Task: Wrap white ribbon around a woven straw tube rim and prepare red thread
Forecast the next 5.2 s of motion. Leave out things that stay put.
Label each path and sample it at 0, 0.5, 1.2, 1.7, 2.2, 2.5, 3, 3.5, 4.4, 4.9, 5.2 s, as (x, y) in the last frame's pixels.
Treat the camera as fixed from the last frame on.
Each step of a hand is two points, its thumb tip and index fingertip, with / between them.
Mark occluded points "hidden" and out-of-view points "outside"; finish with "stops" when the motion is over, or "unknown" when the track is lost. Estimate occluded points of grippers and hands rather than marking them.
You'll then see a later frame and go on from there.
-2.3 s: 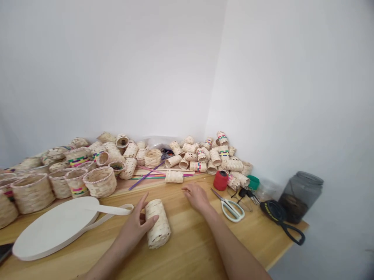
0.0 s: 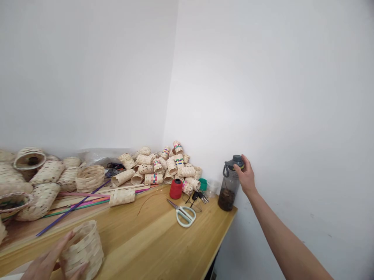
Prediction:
woven straw tube: hidden hidden (88, 261) (83, 253) (69, 266) (69, 266) (69, 266) (102, 229) (81, 247) stops
black bottle lid with loop: (235, 163) (235, 171) (207, 186) stops
white ribbon strip: outside outside outside outside outside outside outside outside (18, 278) (57, 274) (81, 268)
right hand: (234, 164)/(241, 155) (234, 170)/(242, 165) (132, 230)/(135, 203) (81, 250)/(96, 221) (78, 259)/(93, 226) (96, 232)/(90, 229) (91, 235)/(90, 228) (109, 220)/(110, 206) (99, 235)/(100, 213) (83, 258)/(80, 266) outside

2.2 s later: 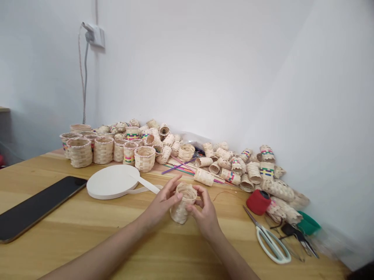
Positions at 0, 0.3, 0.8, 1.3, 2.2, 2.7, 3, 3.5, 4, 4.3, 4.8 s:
woven straw tube: (183, 203) (182, 203) (181, 203) (198, 193) (192, 196) (192, 196) (192, 196) (192, 196) (192, 196) (192, 196) (220, 201)
white ribbon strip: (150, 186) (150, 186) (150, 186) (150, 186) (157, 191) (171, 203) (181, 211) (191, 230) (187, 207) (192, 213) (196, 251)
left hand: (184, 193)/(182, 175) (182, 191)/(182, 175) (181, 191)/(181, 175) (173, 185)/(178, 175) (155, 183)/(158, 183) (178, 187)/(174, 198) (185, 202)/(188, 207) (180, 198)/(186, 191) (164, 201)/(157, 210) (179, 189)/(179, 187) (224, 206)/(226, 186)
right hand: (187, 203)/(193, 187) (198, 192)/(191, 187) (194, 192)/(190, 187) (205, 190)/(202, 179) (201, 196)/(204, 180) (192, 205)/(188, 209) (178, 212)/(177, 215) (187, 219)/(184, 233) (215, 209)/(219, 224) (220, 208)/(220, 215) (195, 254)/(190, 254)

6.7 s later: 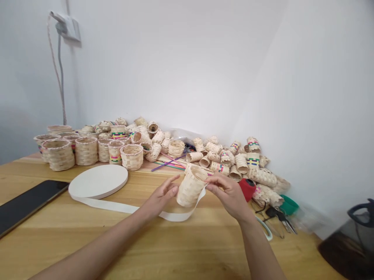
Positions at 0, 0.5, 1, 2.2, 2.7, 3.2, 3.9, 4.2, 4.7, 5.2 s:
woven straw tube: (191, 185) (194, 178) (194, 183) (186, 214) (184, 219) (181, 211) (179, 199) (167, 213) (142, 229) (143, 226)
white ribbon strip: (194, 208) (199, 212) (184, 186) (187, 205) (185, 212) (181, 207) (178, 192) (161, 202) (141, 207) (136, 209)
left hand: (181, 189)/(182, 176) (195, 204)/(198, 217) (171, 183)/(176, 175) (174, 188)/(172, 194) (177, 190)/(179, 195) (177, 185)/(179, 184) (187, 197)/(179, 168) (173, 206)/(169, 173) (143, 208)/(155, 181) (136, 212)/(153, 179)
right hand: (206, 186)/(203, 186) (210, 181)/(207, 181) (204, 184)/(202, 187) (196, 203)/(197, 208) (196, 211)/(195, 213) (190, 205)/(191, 207) (186, 193)/(184, 198) (196, 185)/(189, 176) (172, 201)/(158, 210) (170, 200)/(170, 208)

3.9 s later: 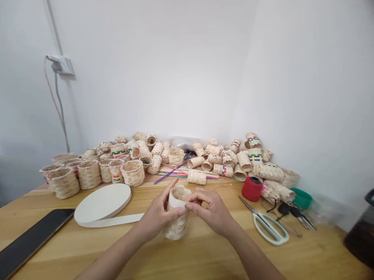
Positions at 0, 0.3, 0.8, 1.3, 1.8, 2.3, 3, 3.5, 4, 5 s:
woven straw tube: (177, 212) (163, 229) (140, 250) (140, 248) (140, 239) (143, 228) (148, 220) (150, 216) (156, 217) (147, 212)
white ribbon strip: (177, 204) (159, 217) (140, 226) (135, 229) (137, 224) (142, 221) (147, 221) (149, 222) (154, 224) (146, 216)
left hand: (186, 208)/(177, 178) (169, 221)/(167, 185) (139, 228)/(154, 195) (132, 233)/(151, 194) (139, 225)/(148, 190) (149, 220)/(142, 187) (152, 220)/(144, 188) (154, 220)/(146, 189) (157, 226)/(150, 193) (150, 213)/(142, 190)
right hand: (185, 204)/(184, 209) (193, 195)/(185, 186) (169, 215)/(159, 226) (170, 214)/(171, 222) (168, 221)/(171, 226) (165, 224)/(167, 226) (163, 223)/(165, 226) (163, 221)/(163, 225) (165, 218)/(169, 225) (162, 223)/(165, 227)

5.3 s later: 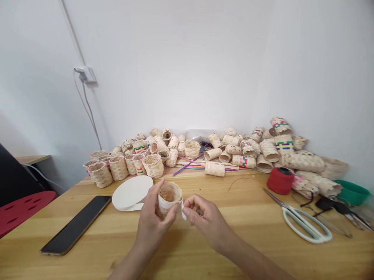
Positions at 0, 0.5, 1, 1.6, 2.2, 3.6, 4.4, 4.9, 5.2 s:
woven straw tube: (169, 200) (173, 200) (176, 201) (180, 179) (200, 170) stops
white ribbon strip: (169, 205) (172, 206) (176, 206) (199, 186) (198, 195) (195, 199) (201, 209) (189, 221) (183, 221)
white-handled scissors: (300, 220) (300, 220) (300, 220) (300, 220) (300, 220) (300, 220) (300, 224) (225, 256) (214, 251)
left hand: (174, 202)/(164, 181) (176, 205)/(168, 182) (181, 206)/(168, 178) (173, 161)/(171, 156) (195, 192)/(197, 198) (194, 195)/(196, 195) (197, 193)/(194, 204) (187, 203)/(185, 213) (180, 198)/(182, 208)
right hand: (183, 209)/(185, 214) (185, 208)/(183, 211) (187, 207)/(190, 208) (206, 185)/(207, 190) (202, 188)/(202, 191) (199, 191)/(197, 196) (294, 221)/(284, 213) (244, 264)/(217, 239) (236, 256)/(213, 237)

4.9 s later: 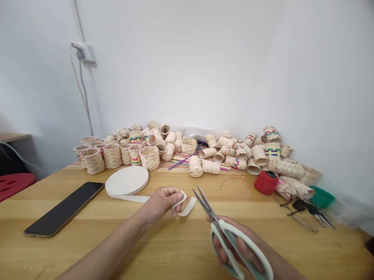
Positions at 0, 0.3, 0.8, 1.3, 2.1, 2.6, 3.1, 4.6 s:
white ribbon strip: (187, 209) (181, 209) (183, 210) (175, 221) (176, 227) (178, 224) (188, 213) (241, 201)
white-handled scissors: (225, 236) (218, 234) (215, 233) (208, 235) (261, 224) (288, 219) stops
left hand: (186, 193)/(182, 203) (180, 188)/(180, 198) (186, 198)/(182, 206) (184, 208)/(179, 212) (179, 188)/(178, 197) (177, 184)/(179, 184) (174, 182)/(177, 184) unknown
right hand: (239, 244)/(212, 226) (230, 239)/(208, 225) (212, 230)/(203, 225) (205, 236)/(195, 235) unknown

